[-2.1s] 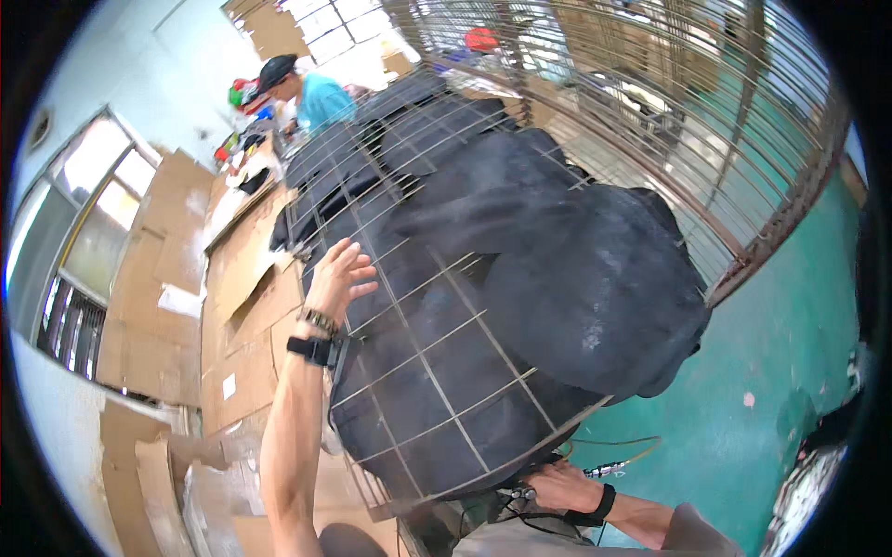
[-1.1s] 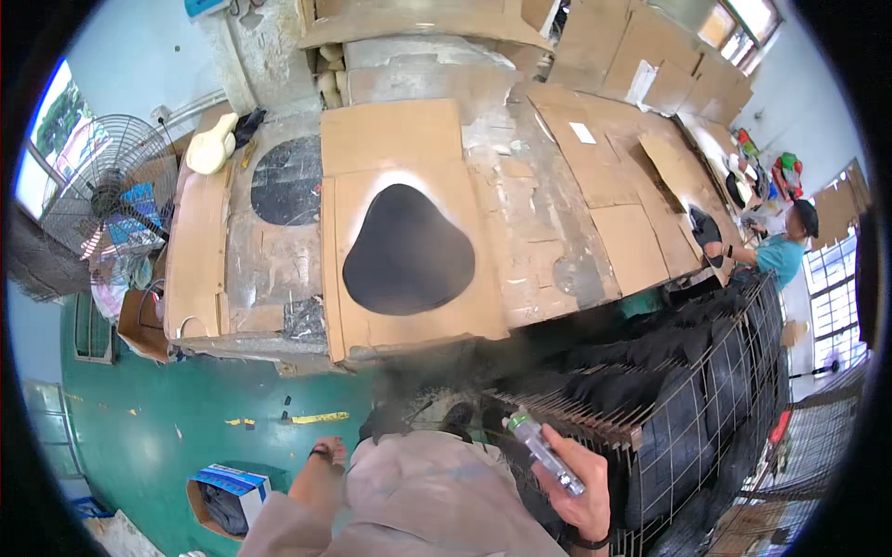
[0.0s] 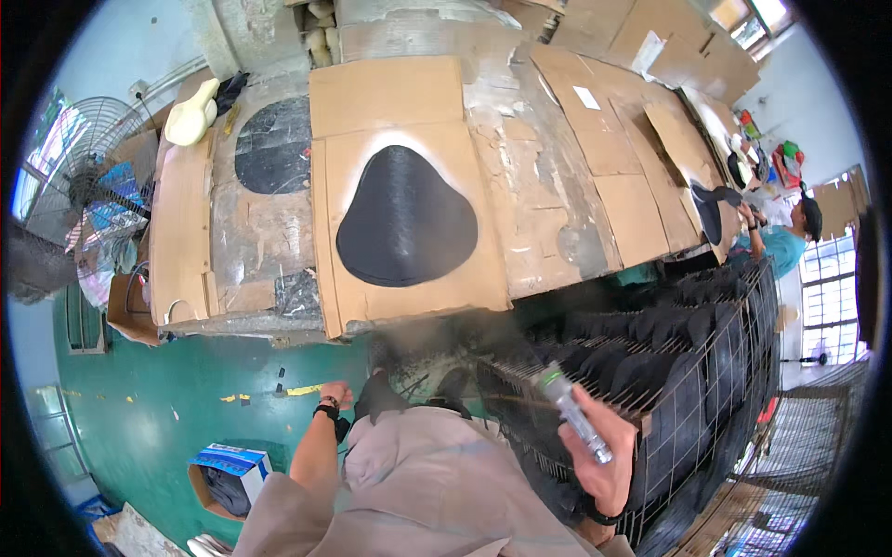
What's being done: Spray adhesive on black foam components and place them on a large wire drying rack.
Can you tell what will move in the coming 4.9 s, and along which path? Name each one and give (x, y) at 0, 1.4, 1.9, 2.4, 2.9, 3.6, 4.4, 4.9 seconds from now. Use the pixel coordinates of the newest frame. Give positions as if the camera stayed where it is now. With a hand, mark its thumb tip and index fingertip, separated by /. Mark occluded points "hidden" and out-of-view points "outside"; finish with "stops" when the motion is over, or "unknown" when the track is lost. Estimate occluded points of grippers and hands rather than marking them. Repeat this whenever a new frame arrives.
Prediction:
metal spray gun: (571, 411) (554, 433) (564, 417) (538, 452) (551, 443) (545, 453) (541, 463) (538, 457)
black saddle-shaped foam piece: (406, 223) (406, 223) (406, 223) (406, 223) (405, 223) (394, 221) (417, 224) (439, 222)
left hand: (345, 384)/(347, 385) (352, 373)/(355, 371) (364, 324)/(365, 322) (353, 269)/(342, 260) (353, 266)/(346, 260) (341, 256)/(341, 254) (366, 240)/(361, 232) (414, 157)/(411, 156)
right hand: (567, 427)/(584, 384) (560, 449)/(570, 403) (552, 439)/(570, 393) (539, 468)/(553, 424) (537, 462)/(558, 421) (535, 472)/(554, 433) (533, 479)/(554, 450) (533, 474)/(550, 443)

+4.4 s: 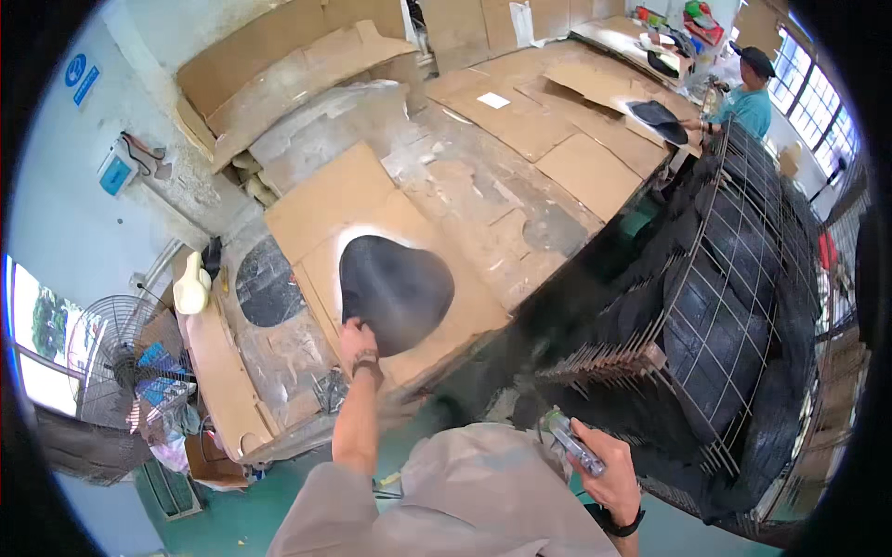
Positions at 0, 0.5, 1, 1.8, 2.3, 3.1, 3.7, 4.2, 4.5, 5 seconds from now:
metal spray gun: (571, 441) (566, 437) (557, 440) (566, 433) (557, 434) (535, 389) (531, 400) (520, 414) (493, 370) (515, 390)
black saddle-shaped foam piece: (394, 292) (406, 282) (476, 123) (839, 336) (717, 327) stops
left hand: (365, 326)/(359, 321) (362, 243)/(360, 243) (329, 105)/(347, 84) (835, 220)/(849, 221) (584, 274)/(581, 261) (414, 482)/(416, 482) (401, 434)/(406, 433) (415, 457)/(419, 457) (396, 430)/(394, 427) (392, 362)/(389, 360)
right hand: (573, 460)/(577, 424) (571, 455)/(571, 419) (565, 457)/(565, 419) (562, 448)/(578, 417) (569, 454)/(566, 419) (532, 409)/(535, 365) (545, 420)/(526, 374) (538, 433)/(504, 391) (500, 392)/(482, 346) (519, 411)/(507, 362)

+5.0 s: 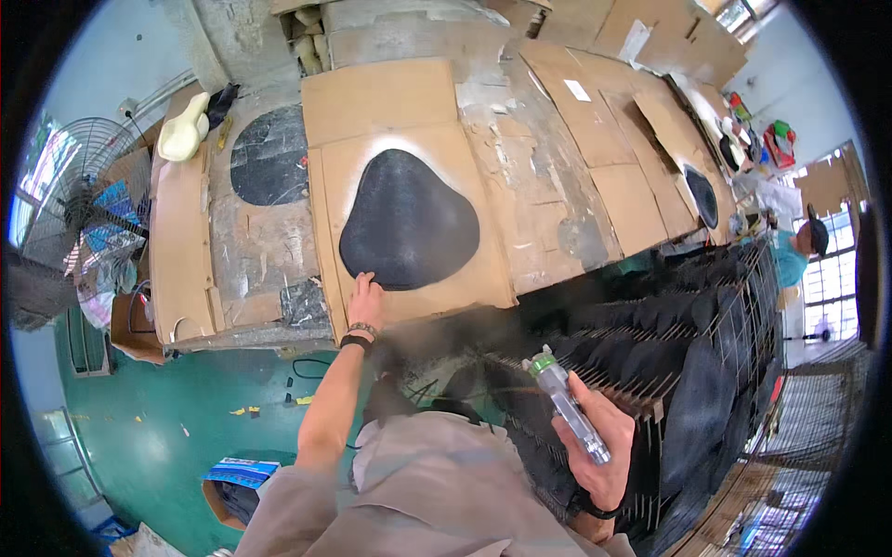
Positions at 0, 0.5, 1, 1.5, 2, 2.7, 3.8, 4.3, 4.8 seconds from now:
metal spray gun: (567, 404) (567, 426) (590, 422) (586, 435) (547, 433) (550, 448) (538, 453) (543, 439) (578, 437)
black saddle-shaped foam piece: (407, 226) (407, 226) (407, 226) (405, 227) (425, 223) (590, 169) (767, 344) (738, 331) (738, 331)
left hand: (379, 295)/(377, 290) (371, 307)/(374, 297) (359, 327)/(359, 315) (362, 274)/(353, 265) (372, 263)/(379, 248) (556, 80)/(564, 87) (791, 271)/(795, 274) (526, 276)/(528, 280) (357, 407)/(356, 407)
right hand: (559, 423)/(574, 376) (577, 447)/(575, 396) (583, 441)/(595, 400) (574, 457)/(590, 410) (546, 462)/(567, 407) (539, 475)/(558, 435) (532, 475)/(543, 453) (540, 454)/(553, 431) (569, 452)/(580, 418)

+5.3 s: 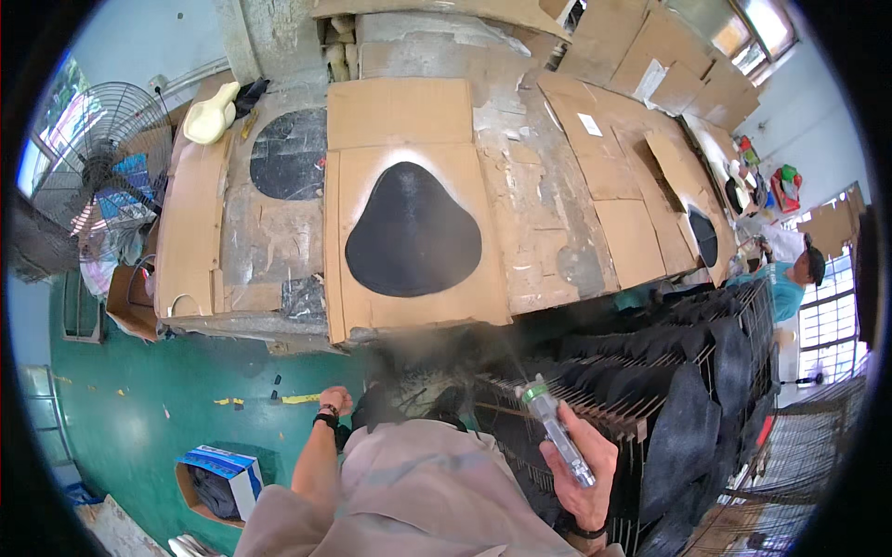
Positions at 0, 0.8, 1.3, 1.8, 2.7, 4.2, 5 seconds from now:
metal spray gun: (555, 430) (549, 424) (562, 438) (538, 388) (548, 412) (560, 458) (543, 467)
left hand: (342, 391)/(346, 389) (389, 306)/(392, 284) (365, 317)/(363, 295) (328, 378)/(327, 369) (343, 385)/(344, 376) (367, 276)/(356, 270) (374, 261)/(370, 256)
right hand: (542, 449)/(563, 404) (538, 448)/(556, 399) (555, 455)/(571, 409) (529, 410)/(543, 362) (534, 429)/(552, 381) (545, 470)/(570, 431) (535, 486)/(564, 439)

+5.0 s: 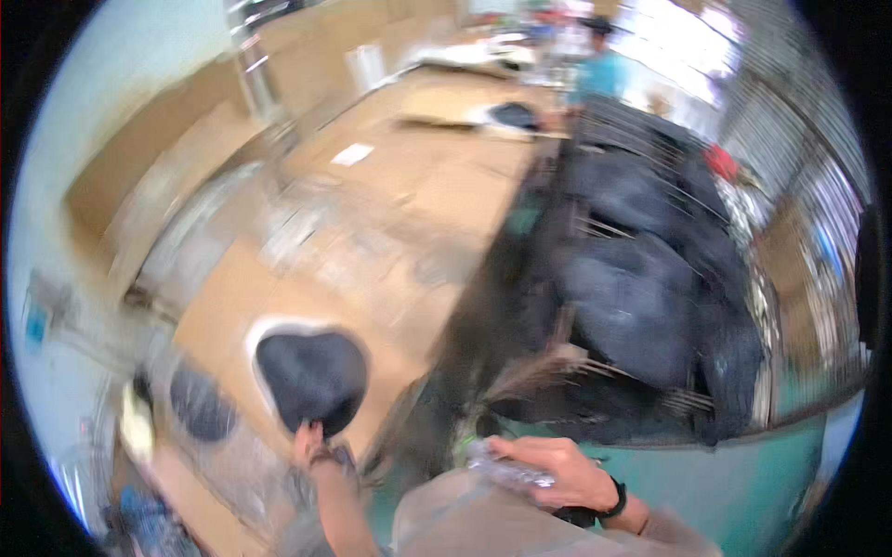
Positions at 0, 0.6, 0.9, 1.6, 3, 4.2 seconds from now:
metal spray gun: (505, 469) (483, 457) (473, 461) (512, 464) (519, 462) (611, 464)
black saddle-shaped foam piece: (312, 379) (342, 373) (345, 363) hidden (312, 359) (448, 376)
left hand: (310, 430)/(306, 429) (315, 370)/(305, 366) (319, 389)/(308, 387) (313, 409)/(301, 410) (245, 303)/(245, 281) (360, 376)/(362, 350)
right hand: (522, 482)/(493, 439) (499, 477)/(487, 443) (499, 478)/(474, 440) (517, 475)/(514, 466) (522, 472)/(522, 465) (608, 476)/(607, 462)

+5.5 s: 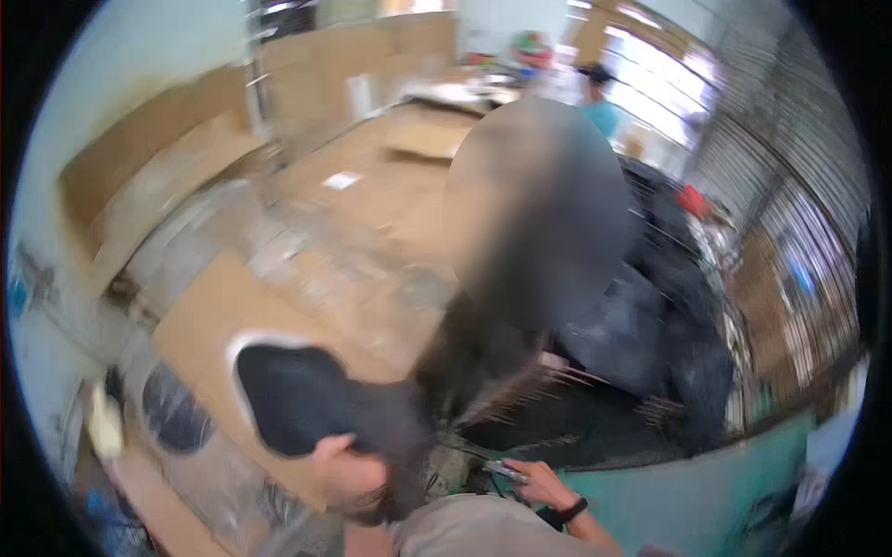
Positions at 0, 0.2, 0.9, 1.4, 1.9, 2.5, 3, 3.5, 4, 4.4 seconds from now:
metal spray gun: (505, 472) (530, 473) (617, 479) (554, 481) (556, 482) (531, 470) (517, 467) (485, 464) (493, 460) (489, 453)
black saddle-shaped foam piece: (383, 425) (364, 371) (441, 310) (482, 364) (425, 420) (290, 393) (265, 456) (279, 450) (263, 458) (245, 471)
left hand: (357, 436)/(371, 410) (334, 401)/(348, 369) (372, 321)/(371, 298) (415, 402)/(408, 333) (417, 445)/(415, 412) (278, 412)/(272, 388) (260, 505)/(257, 495) (283, 499)/(276, 501) (280, 496)/(272, 500) (250, 499)/(242, 494)
right hand: (522, 483)/(509, 460) (540, 487)/(535, 459) (615, 495)/(619, 468) (562, 496)/(557, 475) (560, 493)/(556, 475) (542, 480)/(532, 462) (535, 473)/(508, 456) (493, 477)/(478, 445) (503, 478)/(480, 443) (493, 470)/(476, 440)

